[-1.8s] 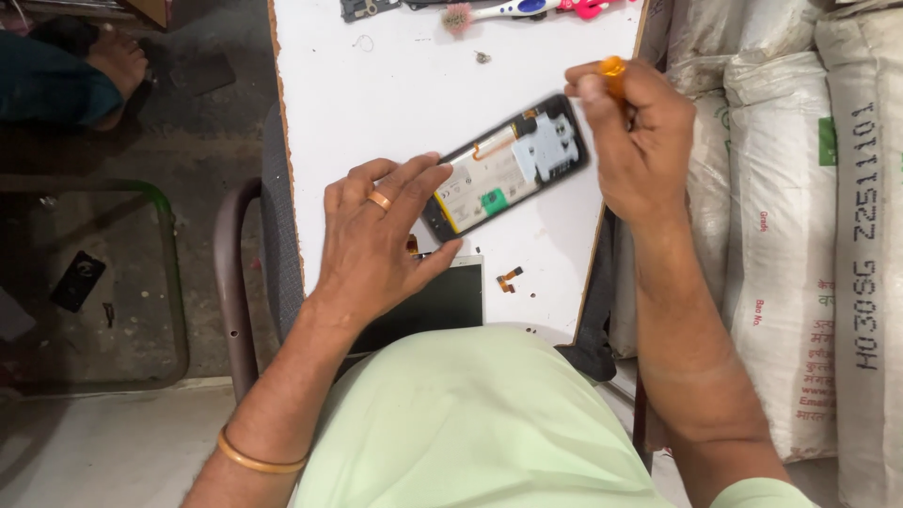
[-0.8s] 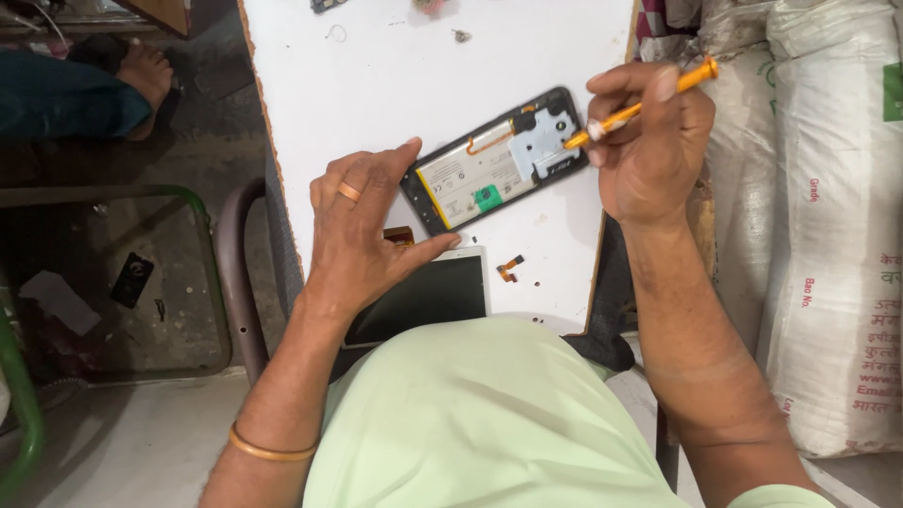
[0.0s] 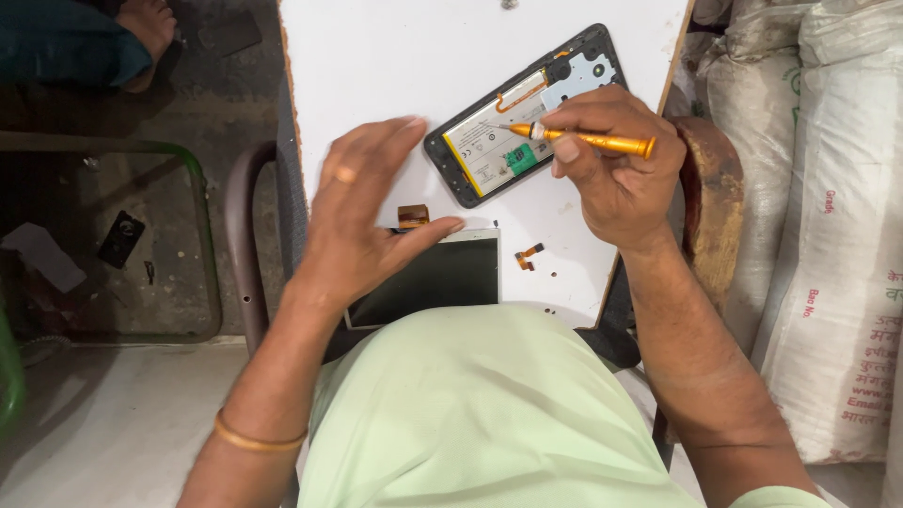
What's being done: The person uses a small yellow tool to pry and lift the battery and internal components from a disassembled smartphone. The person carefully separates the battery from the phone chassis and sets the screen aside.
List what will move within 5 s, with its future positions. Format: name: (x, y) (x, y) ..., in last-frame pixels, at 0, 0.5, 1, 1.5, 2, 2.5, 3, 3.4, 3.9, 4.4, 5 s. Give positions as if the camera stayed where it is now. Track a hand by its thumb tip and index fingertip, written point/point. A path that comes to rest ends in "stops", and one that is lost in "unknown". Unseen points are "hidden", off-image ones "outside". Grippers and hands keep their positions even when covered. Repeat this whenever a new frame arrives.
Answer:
opened black smartphone with exposed battery: (525, 117) (525, 117) (525, 117) (525, 117) (525, 117) (520, 111) (518, 134) (509, 77) (512, 82) (508, 73) (515, 54)
small yellow-orange screwdriver: (571, 137) (595, 127) (574, 119) (568, 112) (567, 115) (555, 133) (568, 136) (556, 121) (564, 97) (547, 125) (519, 159)
silver-framed display screen with ribbon cable: (425, 275) (422, 268) (434, 263) (456, 231) (456, 244) (445, 268) stops
left hand: (456, 229)/(417, 129) (393, 326)/(375, 238) (431, 306)/(422, 228) (438, 306)/(433, 226) (458, 242)/(420, 151) (477, 214)/(425, 95) (460, 221)/(443, 135) (490, 194)/(441, 154) (481, 199)/(469, 121) (468, 193)/(453, 107) (472, 167)/(446, 91)
right hand: (562, 144)/(552, 124) (596, 118)/(574, 121) (568, 113)/(554, 111) (562, 112)/(549, 104) (551, 118)/(541, 106) (548, 138)/(536, 122) (555, 146)/(549, 129) (538, 131)/(586, 61) (549, 115)/(616, 26) (525, 137)/(586, 70) (497, 171)/(529, 138)

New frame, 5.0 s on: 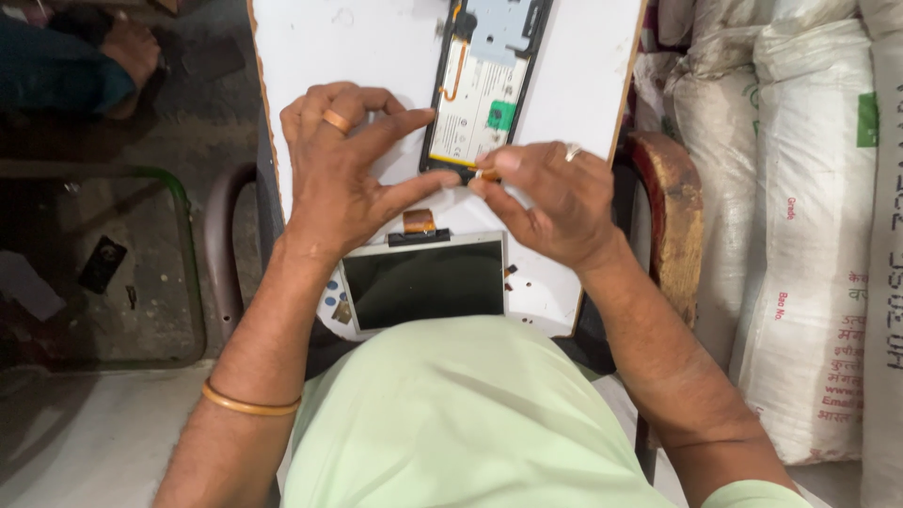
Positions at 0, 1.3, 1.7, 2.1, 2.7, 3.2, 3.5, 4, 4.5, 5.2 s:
opened black smartphone with exposed battery: (485, 79) (506, 77) (485, 85) (484, 85) (483, 86) (478, 86) (477, 89) stops
small yellow-orange screwdriver: (492, 174) hidden (493, 171) (487, 166) (493, 155) (486, 172) (487, 174) (486, 171) (487, 167) (485, 178)
right hand: (473, 186)/(499, 153) (482, 185)/(511, 156) (472, 187)/(501, 149) (473, 183)/(491, 143) (476, 178)/(502, 130) (469, 184)/(491, 155) (467, 189)/(496, 156) (467, 183)/(494, 150) (471, 180)/(498, 142) (466, 191)/(493, 162)

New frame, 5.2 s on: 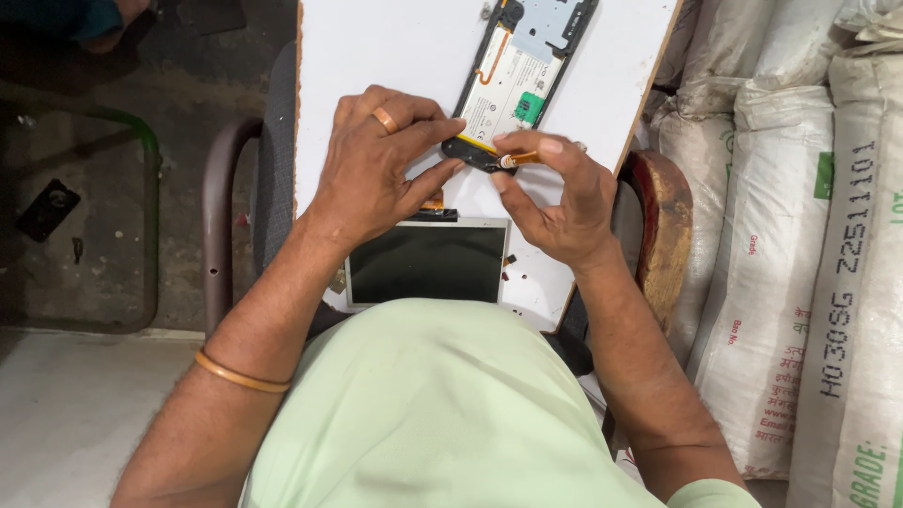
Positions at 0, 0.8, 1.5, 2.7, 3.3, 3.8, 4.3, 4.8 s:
small yellow-orange screwdriver: (522, 158) (530, 157) (541, 114) (512, 150) (517, 144) (509, 152) stops
right hand: (495, 172)/(539, 140) (500, 169)/(557, 137) (521, 138)/(592, 74) (482, 161)/(531, 130) (488, 158)/(539, 126) (480, 164)/(528, 140) stops

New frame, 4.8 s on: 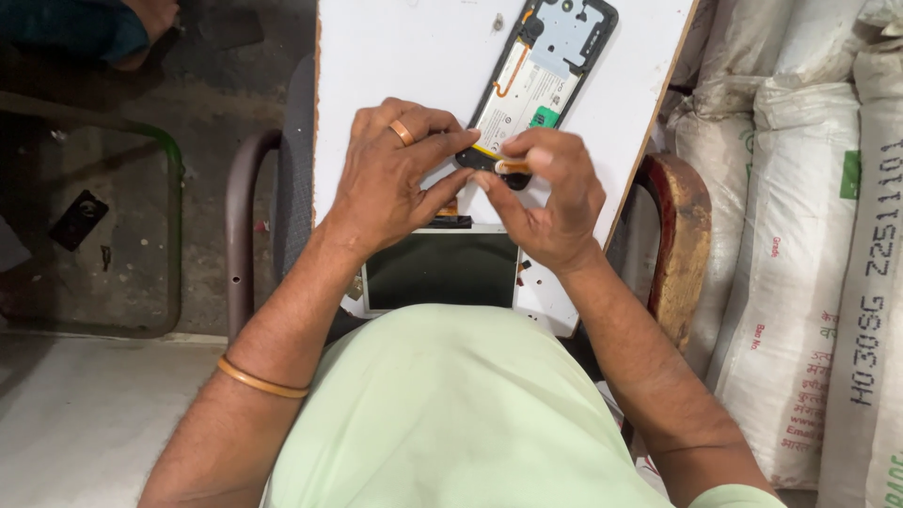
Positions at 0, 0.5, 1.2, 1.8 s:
left hand: (473, 176)/(475, 140) (472, 173)/(475, 136) (467, 183)/(474, 142) (506, 192)/(511, 169)
right hand: (486, 175)/(532, 153) (493, 169)/(545, 136) (516, 183)/(516, 164) (509, 160)/(510, 164)

